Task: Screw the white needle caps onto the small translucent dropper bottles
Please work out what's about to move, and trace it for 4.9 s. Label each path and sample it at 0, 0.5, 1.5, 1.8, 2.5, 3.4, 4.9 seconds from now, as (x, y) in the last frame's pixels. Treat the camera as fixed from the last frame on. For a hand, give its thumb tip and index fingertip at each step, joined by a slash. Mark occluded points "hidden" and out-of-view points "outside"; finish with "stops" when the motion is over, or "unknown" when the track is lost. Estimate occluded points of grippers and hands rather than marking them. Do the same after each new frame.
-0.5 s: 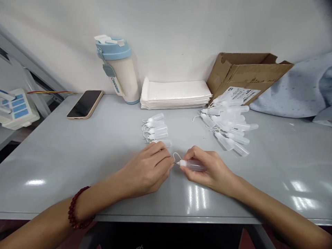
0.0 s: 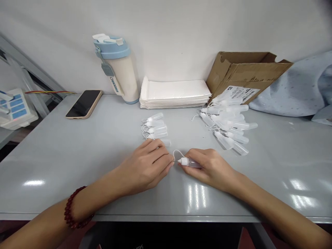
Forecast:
translucent dropper bottle with white cap: (191, 163) (189, 167) (190, 163) (190, 160) (188, 160) (186, 159) (162, 146)
left hand: (170, 162)/(171, 162) (170, 164)/(172, 170) (174, 165)/(174, 166) (172, 161)/(173, 167) (168, 161)/(172, 164) (172, 163)/(177, 155) (159, 150)/(159, 143)
right hand: (183, 164)/(189, 167) (182, 167)/(195, 173) (181, 166)/(191, 169) (182, 166)/(184, 158) (183, 168)/(181, 159) (181, 164)/(177, 155) (220, 128)/(218, 126)

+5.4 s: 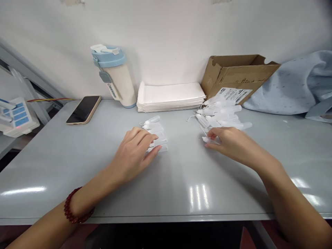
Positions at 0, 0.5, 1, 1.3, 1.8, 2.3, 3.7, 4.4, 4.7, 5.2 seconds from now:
translucent dropper bottle with white cap: (213, 141) (195, 156) (194, 157) (196, 155) (196, 155) (193, 158) (187, 165) (191, 160) (190, 163) (189, 164)
left hand: (158, 146)/(158, 141) (165, 158)/(171, 152) (164, 160)/(168, 158) (165, 159)/(167, 157) (164, 158)/(165, 157) (166, 160)/(168, 160) (169, 165)/(170, 168) (167, 162)/(171, 162) (167, 163)/(171, 166) (168, 165)/(173, 167)
right hand: (207, 143)/(210, 141) (190, 159)/(185, 157) (190, 160)/(185, 158) (190, 157)/(186, 156) (191, 157)/(186, 156) (187, 161)/(182, 160) (181, 166)/(178, 165) (184, 161)/(179, 161) (183, 164)/(179, 165) (181, 166)/(177, 166)

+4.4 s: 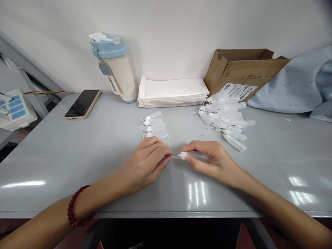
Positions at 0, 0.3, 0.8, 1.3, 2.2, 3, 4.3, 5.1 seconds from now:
translucent dropper bottle with white cap: (195, 157) (193, 160) (191, 161) (193, 159) (164, 154) stops
translucent dropper bottle with white cap: (236, 143) (236, 143) (236, 143) (236, 143) (236, 143) (236, 143) (224, 143) (185, 159)
left hand: (169, 158)/(173, 158) (169, 160)/(173, 162) (170, 161)/(175, 164) (170, 161)/(174, 159) (149, 157)/(142, 167) (148, 154)/(138, 164) (150, 144)/(130, 152) (163, 153)/(164, 160)
right hand: (187, 158)/(181, 158) (185, 161)/(181, 162) (183, 163)/(179, 163) (185, 159)/(182, 162) (179, 159)/(176, 156) (179, 161)/(171, 154) (217, 147)/(225, 150) (182, 163)/(179, 160)

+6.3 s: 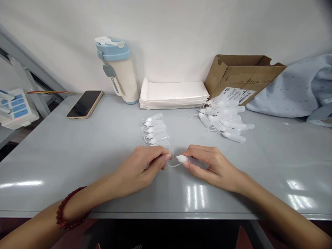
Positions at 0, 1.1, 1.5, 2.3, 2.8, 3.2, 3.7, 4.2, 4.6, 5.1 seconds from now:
translucent dropper bottle with white cap: (192, 160) (192, 161) (190, 161) (182, 145) (183, 147) (183, 148) (183, 148) (176, 140) (159, 127) (159, 128)
left hand: (168, 156)/(169, 166) (169, 157)/(168, 170) (169, 158)/(170, 170) (161, 144)/(161, 152) (163, 148)/(163, 157) (163, 150)/(164, 160) (166, 154)/(168, 156) (158, 141)/(160, 145) (147, 128)/(145, 134) (142, 125)/(140, 131)
right hand: (185, 164)/(180, 163) (185, 167)/(180, 166) (183, 166)/(178, 165) (188, 153)/(182, 144) (190, 152)/(184, 147) (191, 154)/(184, 148) (191, 152)/(184, 147) (191, 147)/(187, 140) (203, 133)/(202, 125) (224, 123)/(220, 121)

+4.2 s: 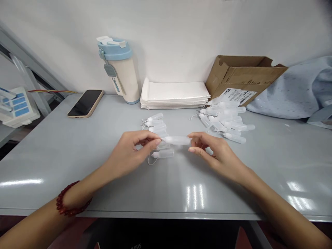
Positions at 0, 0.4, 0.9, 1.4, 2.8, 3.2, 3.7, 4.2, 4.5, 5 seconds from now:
translucent dropper bottle with white cap: (177, 140) (160, 127) stops
translucent dropper bottle with white cap: hidden hidden hidden (213, 126) (187, 141) (186, 144) (185, 144) (185, 149) (184, 152) (186, 146)
left hand: (159, 140)/(161, 145) (148, 128)/(146, 134) (143, 124)/(140, 131) (145, 126)/(145, 129) (162, 142)/(164, 149) (165, 147)/(167, 153) (164, 147)/(167, 154) (164, 151)/(167, 157) (165, 155)/(169, 160) (165, 150)/(169, 151)
right hand: (191, 147)/(188, 140) (204, 134)/(203, 125) (225, 124)/(220, 122) (212, 129)/(212, 126) (194, 146)/(187, 140) (192, 148)/(184, 142) (192, 148)/(184, 144) (193, 151)/(182, 146) (191, 153)/(181, 150) (192, 148)/(182, 145)

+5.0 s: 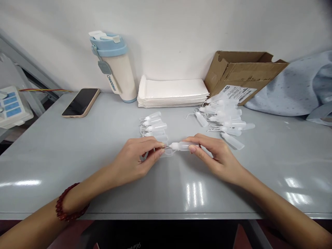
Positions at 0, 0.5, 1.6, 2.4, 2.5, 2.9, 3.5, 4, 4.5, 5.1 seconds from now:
translucent dropper bottle with white cap: (184, 146) (184, 149) (181, 150) (163, 133) (163, 132) (159, 133) stops
translucent dropper bottle with white cap: (201, 119) (201, 119) (201, 119) (201, 119) (201, 119) (201, 119) (201, 120) (193, 129) (186, 139) (187, 139)
left hand: (162, 151)/(167, 151) (162, 150)/(163, 156) (160, 153)/(163, 155) (147, 136)/(146, 141) (146, 135)/(146, 140) (144, 135)/(144, 140) (140, 130)/(140, 134) (149, 138)/(151, 144) (172, 164)/(171, 157) (160, 152)/(159, 158)
right hand: (191, 147)/(180, 145) (189, 149)/(179, 147) (186, 149)/(177, 151) (181, 154)/(174, 136) (180, 156)/(172, 136) (178, 158)/(169, 138) (204, 127)/(199, 119) (199, 133)/(198, 134) (192, 144)/(189, 140) (195, 142)/(194, 142)

